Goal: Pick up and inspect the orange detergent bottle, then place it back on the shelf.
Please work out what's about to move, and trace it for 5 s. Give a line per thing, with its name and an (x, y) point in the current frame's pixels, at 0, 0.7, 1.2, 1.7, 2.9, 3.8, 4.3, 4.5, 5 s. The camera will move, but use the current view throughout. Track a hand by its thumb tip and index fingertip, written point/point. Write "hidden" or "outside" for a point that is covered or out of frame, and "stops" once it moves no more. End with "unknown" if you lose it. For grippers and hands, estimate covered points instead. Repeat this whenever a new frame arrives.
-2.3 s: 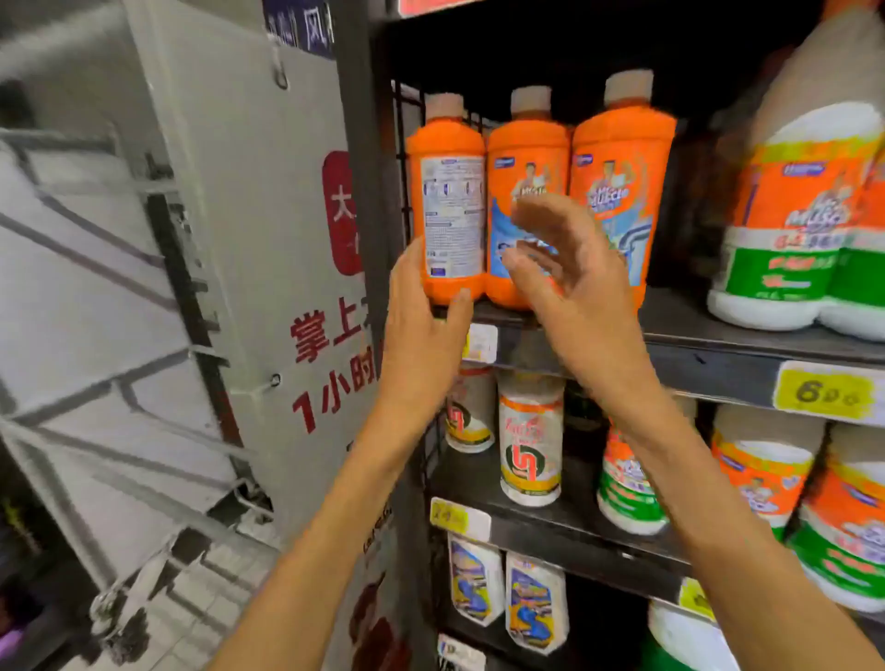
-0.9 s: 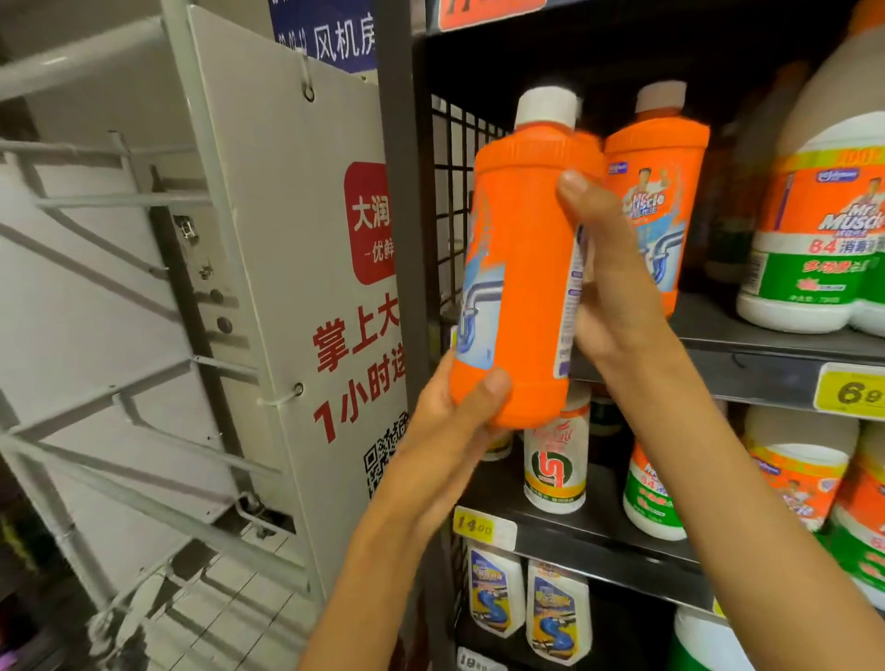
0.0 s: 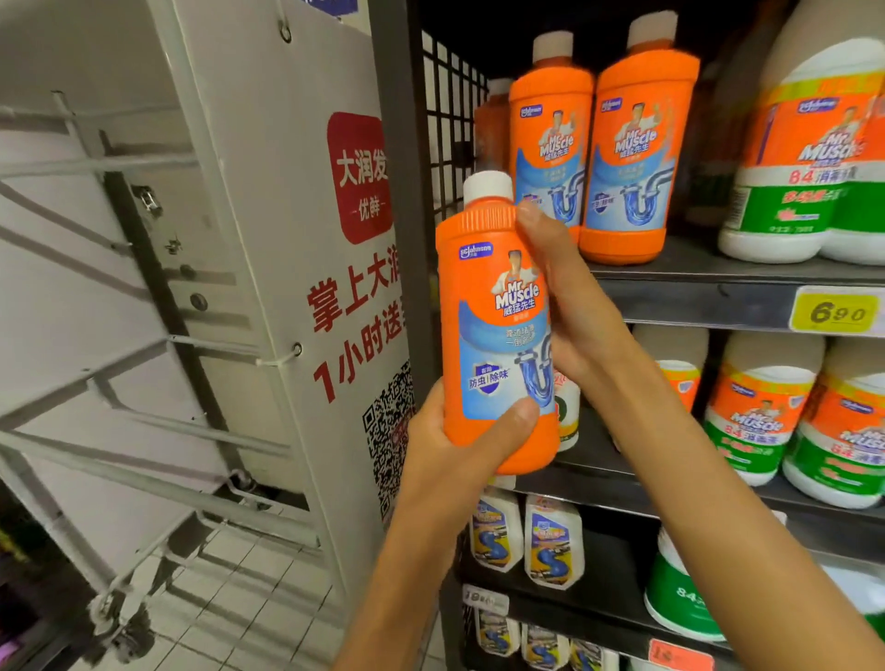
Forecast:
orange drain cleaner bottle: (498, 329) (538, 387) (546, 387) (548, 386) (621, 338) (569, 215) (485, 155) (485, 152) (474, 149)
left hand: (542, 411)/(504, 365) (559, 435)/(550, 406) (540, 392)/(576, 395) (564, 393)/(614, 380) (658, 443)/(583, 349) (603, 295)/(523, 232) (511, 227)/(431, 187) (514, 221)/(434, 185) (503, 231)/(450, 184)
right hand: (503, 216)/(473, 226) (544, 236)/(514, 251) (531, 262)/(493, 284) (506, 279)/(468, 321) (600, 355)/(663, 226) (562, 142)/(584, 90) (462, 88)/(501, 58) (470, 92)/(514, 60) (468, 122)/(501, 71)

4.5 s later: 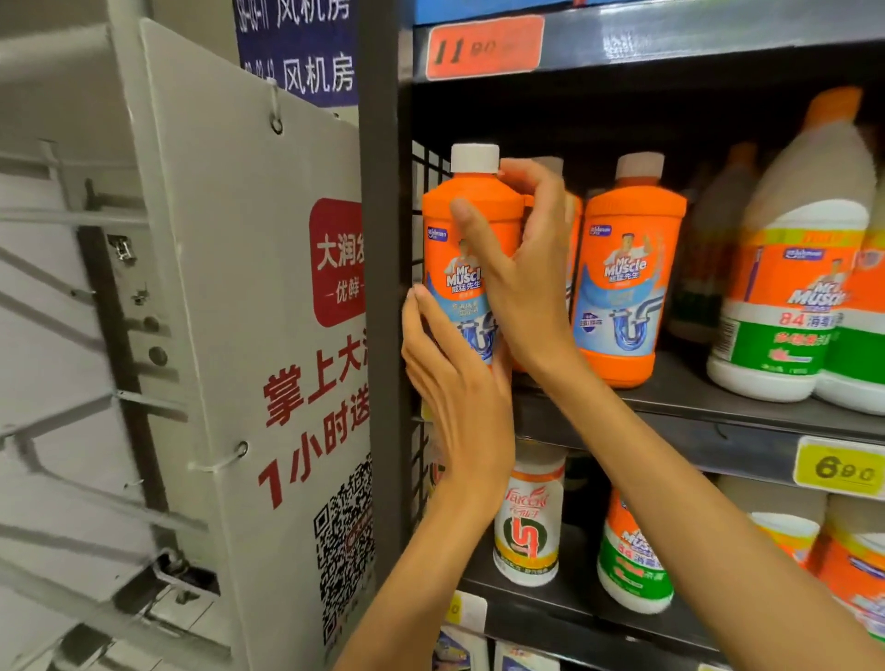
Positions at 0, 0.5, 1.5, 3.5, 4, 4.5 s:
orange drain cleaner bottle: (470, 263) (459, 256) (452, 266) stops
orange drain cleaner bottle: (567, 242) (567, 242) (557, 267) (710, 599) (681, 600) (655, 600)
left hand: (497, 333)/(414, 291) (484, 338)/(431, 288) (544, 346)/(486, 285) (641, 600)/(623, 542) unknown
right hand: (458, 208)/(505, 180) (455, 232)/(491, 186) (497, 226)/(566, 166) (617, 366)/(589, 384) unknown

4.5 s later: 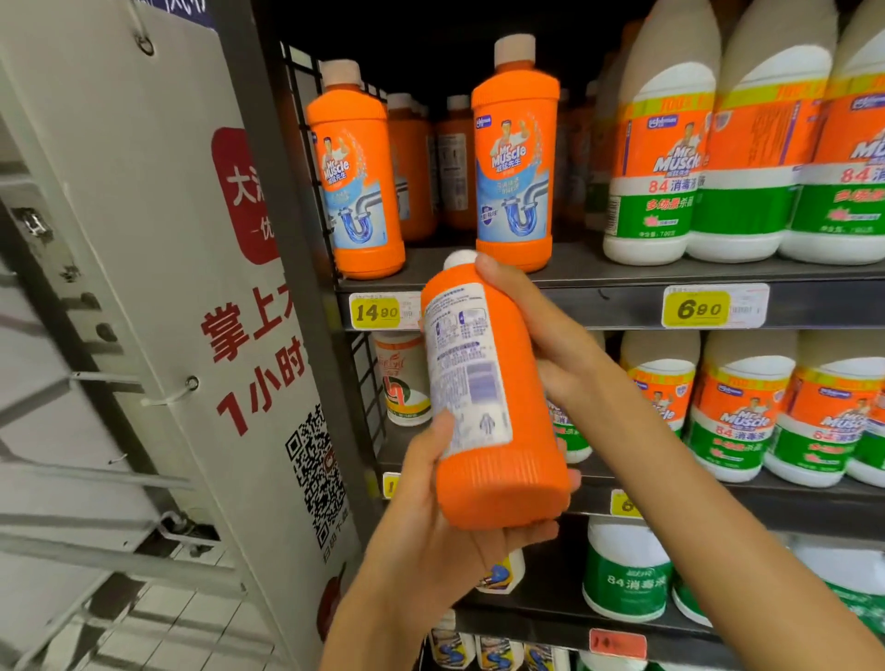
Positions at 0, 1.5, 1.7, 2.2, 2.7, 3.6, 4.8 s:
orange drain cleaner bottle: (488, 390) (475, 262) (458, 195) (432, 170) stops
orange drain cleaner bottle: (514, 159) (514, 159) (514, 159) (514, 159) (514, 159) (505, 157) (561, 358)
left hand: (471, 433)/(534, 416) (509, 366)/(450, 286) (490, 298)/(416, 233) (463, 239)/(394, 193) (459, 234)/(388, 201) (474, 248)/(423, 207) (583, 420)/(554, 386)
right hand: (463, 267)/(441, 279) (429, 286)/(492, 151) (420, 161)/(484, 79) (396, 123)/(457, 65) (423, 114)/(455, 67) (497, 123)/(519, 124) (544, 223)/(524, 252)

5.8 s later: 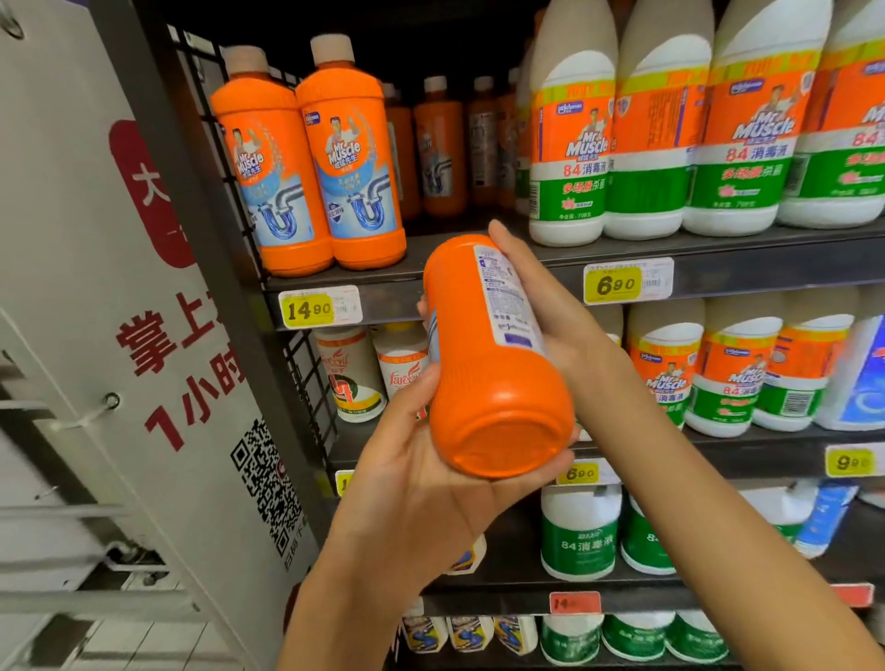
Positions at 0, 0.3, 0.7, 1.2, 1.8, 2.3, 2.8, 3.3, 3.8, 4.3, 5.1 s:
orange drain cleaner bottle: (491, 349) (467, 342) (491, 351) (481, 336) (505, 328) (502, 334) (489, 332) (490, 318) (466, 302) (472, 286) (464, 143)
left hand: (464, 383)/(534, 373) (491, 423)/(474, 372) (466, 393)/(478, 382) (486, 402)/(478, 366) (512, 431)/(466, 334) (478, 414)/(492, 375) (461, 379)/(487, 370) (433, 363)/(501, 354) (420, 332)/(549, 363) (503, 361)/(471, 320) (504, 227)/(430, 188)
right hand: (475, 228)/(437, 261) (483, 205)/(439, 238) (494, 221)/(447, 253) (486, 220)/(445, 247) (529, 312)/(463, 243) (570, 205)/(441, 240) (490, 217)/(447, 250) (497, 190)/(439, 224) (478, 168)/(435, 211) (459, 175)/(436, 203) (439, 58)/(467, 54)

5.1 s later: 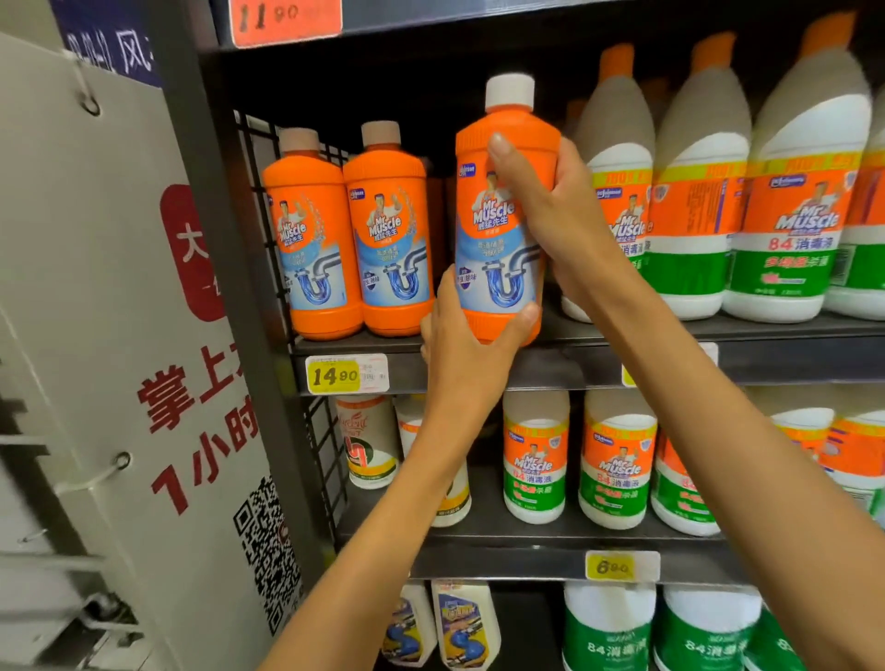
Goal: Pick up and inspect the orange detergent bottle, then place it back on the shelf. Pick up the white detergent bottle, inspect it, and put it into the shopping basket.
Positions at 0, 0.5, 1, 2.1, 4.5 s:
orange drain cleaner bottle: (503, 221) (485, 229) (469, 230) stops
white disinfectant bottle with orange cap: (614, 187) (614, 187) (614, 187) (599, 197) (763, 643)
left hand: (543, 306)/(467, 262) (520, 313)/(445, 284) (497, 316)/(436, 287) (643, 264)/(569, 236) outside
right hand: (487, 148)/(510, 143) (478, 173)/(494, 159) (467, 184)/(477, 182) (709, 188)/(709, 153) (712, 450)/(730, 492)

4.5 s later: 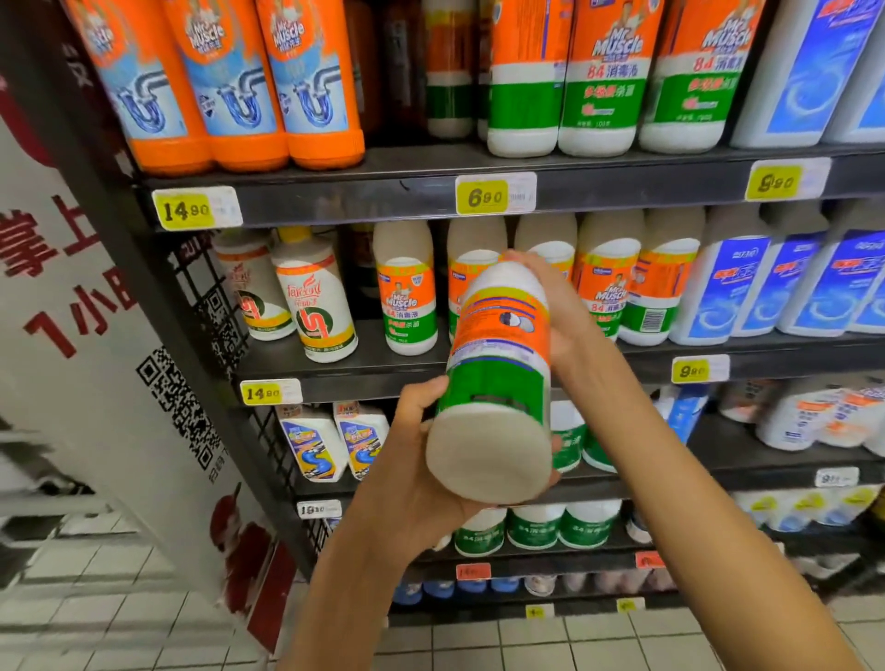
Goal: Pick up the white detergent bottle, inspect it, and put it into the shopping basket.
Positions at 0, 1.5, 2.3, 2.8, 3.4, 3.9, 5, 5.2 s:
white disinfectant bottle with orange cap: (498, 374) (498, 295) (494, 327) (489, 304) outside outside (438, 10) (440, 14)
left hand: (479, 389)/(531, 390) (515, 431)/(496, 335) (494, 371)/(508, 351) (492, 371)/(499, 341) (495, 81)/(405, 29) (491, 106)/(394, 59) (478, 118)/(403, 59) (461, 137)/(412, 64)
right hand: (508, 259)/(503, 281) (512, 195)/(469, 186) (500, 202)/(476, 215) (482, 206)/(476, 202) outside outside outside outside

